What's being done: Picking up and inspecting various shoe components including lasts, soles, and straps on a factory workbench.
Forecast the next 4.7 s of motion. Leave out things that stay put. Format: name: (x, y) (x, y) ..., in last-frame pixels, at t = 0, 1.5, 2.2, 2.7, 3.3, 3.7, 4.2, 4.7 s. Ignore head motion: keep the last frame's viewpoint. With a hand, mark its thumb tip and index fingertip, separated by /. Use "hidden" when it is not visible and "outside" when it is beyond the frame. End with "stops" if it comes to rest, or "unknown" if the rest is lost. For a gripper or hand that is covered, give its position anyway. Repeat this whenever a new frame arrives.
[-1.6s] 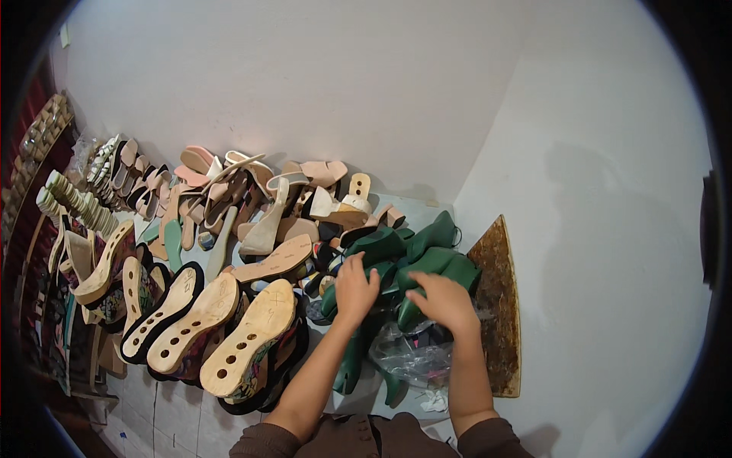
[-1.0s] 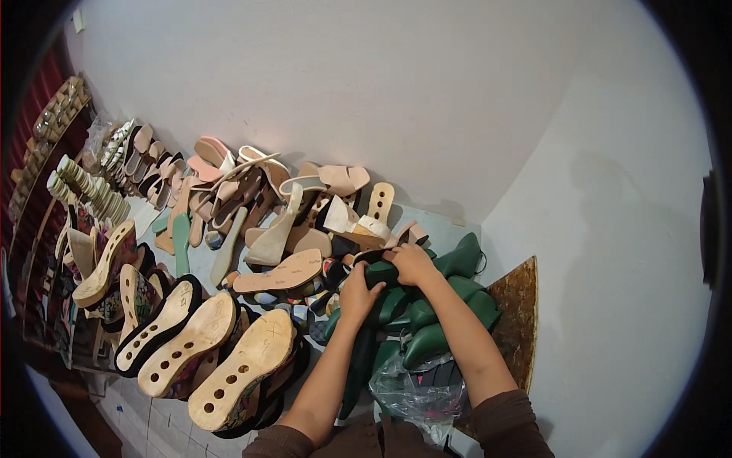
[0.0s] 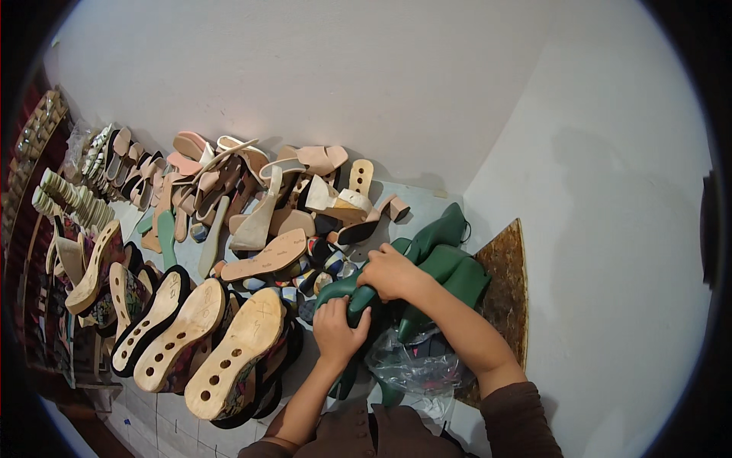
green plastic shoe last: (365, 298) (371, 328) stops
wooden wedge sole with white side covering: (335, 199) (335, 199) (361, 195) (386, 249) (363, 291) (361, 304) (375, 316) (383, 314)
left hand: (368, 310)/(348, 301) (361, 338)/(347, 312) (340, 306)/(331, 284) (337, 313)/(330, 289) (361, 318)/(351, 298) (349, 334)/(345, 304) (352, 352)/(355, 318) (360, 357)/(357, 320)
right hand: (383, 295)/(364, 287) (359, 235)/(364, 213) (393, 231)/(384, 210) (403, 296)/(396, 276) (373, 347)/(356, 337) (383, 336)/(388, 314) (385, 312)/(398, 288) (398, 290)/(400, 273)

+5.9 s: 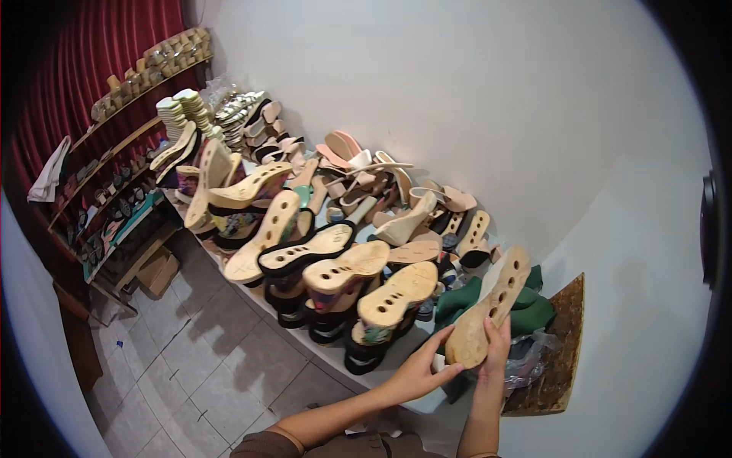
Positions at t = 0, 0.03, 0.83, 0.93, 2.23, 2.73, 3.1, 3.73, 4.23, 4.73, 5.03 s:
wooden wedge sole with white side covering: (491, 307) (488, 307) (480, 341) (480, 336) (473, 332) (426, 266) (401, 249) (399, 276) (390, 278) stops
left hand: (457, 366)/(448, 326) (452, 369)/(445, 331) (389, 399)/(402, 380) (400, 396)/(412, 377) (441, 377)/(437, 344) (375, 294)/(376, 262) (371, 297)/(353, 250) (372, 316)/(348, 283) (373, 322)/(338, 286) (387, 333)/(339, 283) (386, 335)/(345, 285)
right hand: (484, 319)/(495, 300) (484, 319)/(495, 299) (473, 354)/(494, 337) (473, 348)/(493, 331) (499, 302)/(512, 293) (491, 225)/(485, 203) (446, 212)/(441, 204) (434, 227)/(425, 225) (426, 233)/(414, 227) (427, 238)/(415, 232) (431, 241)/(413, 239)

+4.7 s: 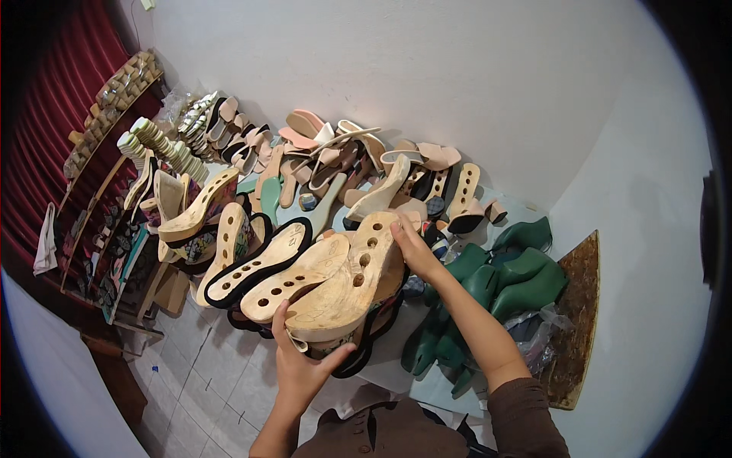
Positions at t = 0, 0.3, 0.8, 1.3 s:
left hand: (350, 347)/(287, 302) (351, 348)/(289, 307) (353, 356)/(278, 304) (344, 347)/(268, 298)

